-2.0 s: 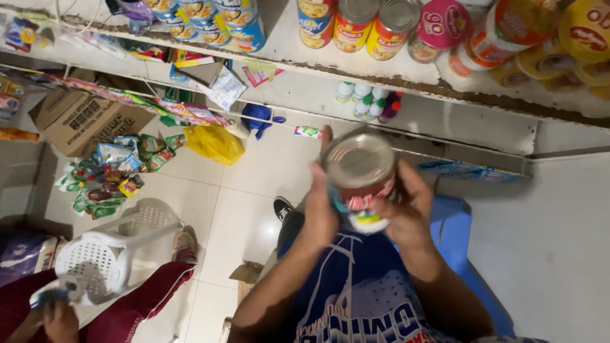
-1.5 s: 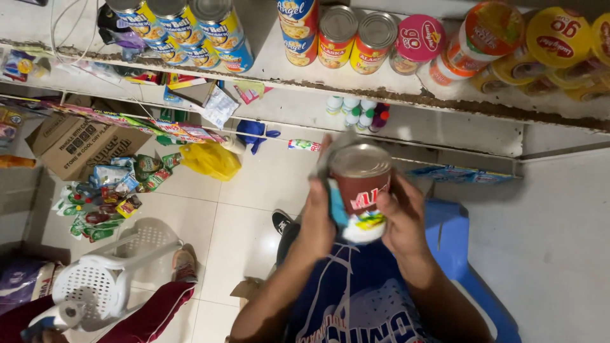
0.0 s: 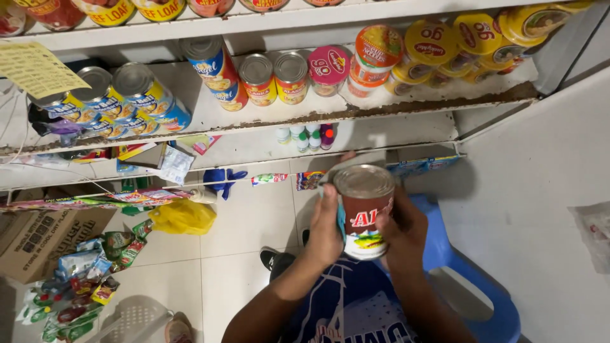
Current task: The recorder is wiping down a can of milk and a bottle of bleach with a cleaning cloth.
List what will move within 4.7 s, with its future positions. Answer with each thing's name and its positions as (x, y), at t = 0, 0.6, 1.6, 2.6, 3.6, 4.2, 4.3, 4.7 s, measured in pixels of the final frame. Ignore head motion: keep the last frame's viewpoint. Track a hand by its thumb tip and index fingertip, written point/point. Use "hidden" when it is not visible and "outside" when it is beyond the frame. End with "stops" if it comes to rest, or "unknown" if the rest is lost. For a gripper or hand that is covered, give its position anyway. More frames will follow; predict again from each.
maroon and white milk can: (365, 210) (381, 220) (377, 226) (373, 222) (355, 229) (349, 230) (351, 222) (342, 186)
blue and grey cleaning cloth: (337, 205) (363, 194) (356, 207) (343, 225) (329, 222) (309, 228) (306, 231) (311, 207)
left hand: (324, 183)/(349, 156) (358, 216)/(368, 162) (350, 223)/(365, 184) (332, 247)/(358, 198) (322, 257)/(334, 196) (305, 254)/(317, 193) (300, 257)/(318, 197) (304, 230)/(302, 174)
right hand: (375, 215)/(382, 182) (393, 233)/(391, 195) (376, 241)/(383, 189) (374, 239)/(378, 191) (356, 242)/(357, 191) (356, 244)/(351, 193) (363, 233)/(356, 186) (354, 175)/(347, 157)

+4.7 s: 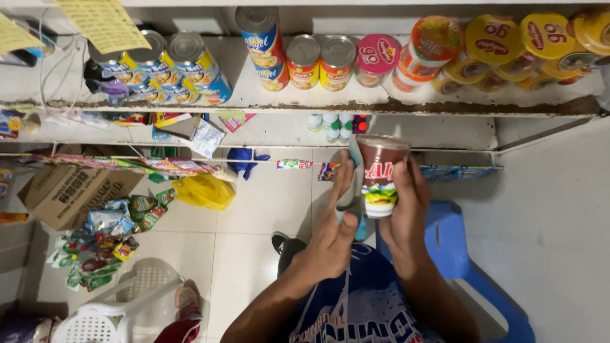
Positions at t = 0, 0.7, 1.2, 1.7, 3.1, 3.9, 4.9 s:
maroon and white milk can: (381, 176) (278, 134) (259, 92) (262, 89) (262, 74) (264, 73) (265, 70)
blue and grey cleaning cloth: (355, 191) (233, 195) (201, 177) (202, 180) (203, 182) (208, 184) (200, 184)
left hand: (347, 212)/(348, 156) (210, 183)/(237, 172) (176, 163)/(205, 176) (179, 156)/(207, 162) (181, 159)/(212, 165) (188, 161)/(216, 166) (182, 162)/(214, 170)
right hand: (397, 166)/(391, 147) (254, 163)/(277, 117) (229, 110)/(254, 74) (231, 108)/(257, 84) (233, 95)/(258, 79) stops

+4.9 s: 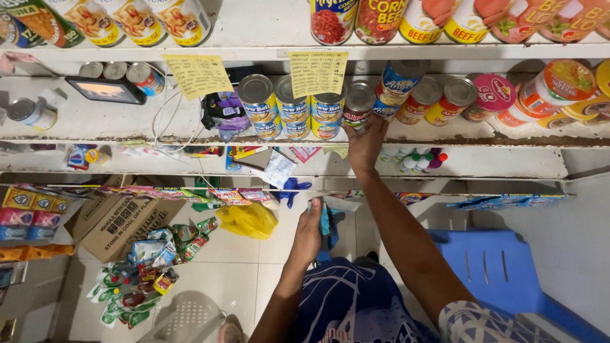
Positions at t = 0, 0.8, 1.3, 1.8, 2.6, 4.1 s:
maroon and white milk can: (358, 105) (354, 93) (354, 93) (354, 93) (354, 93) hidden
blue and grey cleaning cloth: (327, 221) (322, 208) (405, 219) (595, 307) outside outside
blue plastic chair: (491, 281) (491, 281) (491, 281) (491, 281) outside outside
left hand: (315, 199)/(333, 206) (308, 179)/(316, 189) (418, 187)/(416, 206) outside/(583, 312) outside outside
right hand: (338, 126)/(366, 117) (353, 147)/(378, 133) (423, 224)/(443, 217) outside outside outside

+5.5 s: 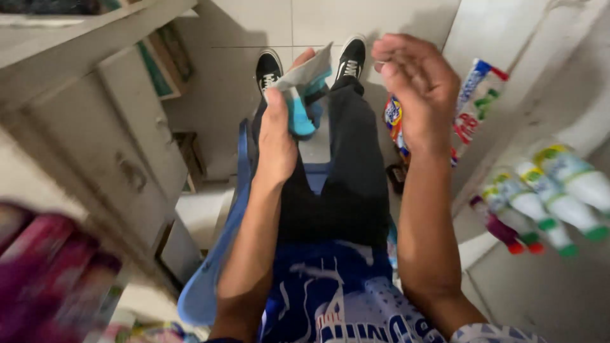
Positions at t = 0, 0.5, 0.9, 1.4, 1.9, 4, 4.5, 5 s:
blue and grey cleaning cloth: (304, 93) (339, 117) (344, 121) (301, 163) (159, 228) hidden hidden hidden
left hand: (270, 91)/(309, 57) (324, 129)/(339, 66) (326, 131)/(339, 76) (282, 174)/(311, 115) (93, 259)/(145, 165) unknown
right hand: (383, 72)/(389, 40) (367, 125)/(403, 76) (374, 128)/(410, 81) (372, 152)/(394, 115) (180, 250)/(167, 189) unknown

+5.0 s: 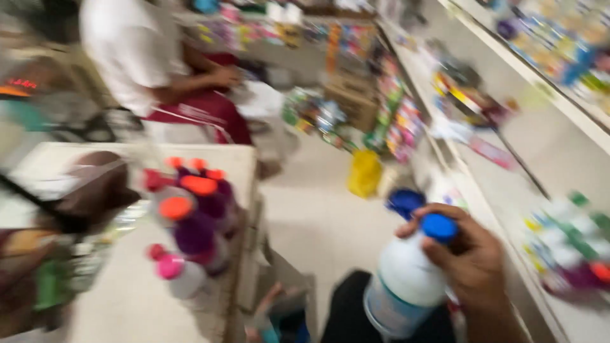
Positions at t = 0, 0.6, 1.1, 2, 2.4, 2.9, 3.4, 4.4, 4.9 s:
blue and grey cleaning cloth: hidden (374, 278) (410, 310) (402, 327) (399, 334) outside (445, 342) hidden hidden
white bleach bottle with blue cap: (405, 281) (382, 324) (453, 338) outside (446, 342) outside outside outside outside
right hand: (421, 241)/(421, 212) (401, 297)/(410, 268) (511, 300)/(519, 273) (428, 326)/(462, 312) (435, 332)/(467, 308) (447, 342)/(478, 320) outside/(506, 323) outside outside

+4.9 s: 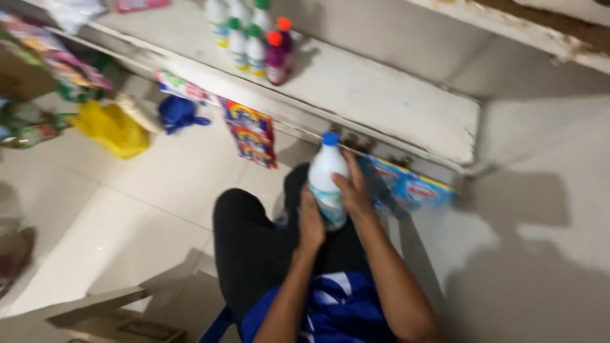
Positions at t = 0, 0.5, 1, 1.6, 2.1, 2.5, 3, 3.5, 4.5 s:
blue and grey cleaning cloth: hidden hidden hidden (297, 180) (302, 180) (306, 179) (310, 195) (318, 188) (312, 185)
left hand: (308, 189)/(313, 174) (297, 183)/(301, 166) (291, 185)/(298, 161) (291, 190)/(297, 169) (311, 196)/(301, 176) (300, 181)/(309, 171) (301, 179)/(313, 165) (308, 199)/(311, 170) (313, 191)/(309, 174)
right hand: (329, 175)/(339, 149) (308, 191)/(326, 156) (308, 188)/(317, 157) (320, 181)/(323, 157) (324, 177)/(328, 156) (327, 172)/(339, 150) (328, 176)/(338, 156) (317, 189)/(340, 158) (319, 189)/(339, 159)

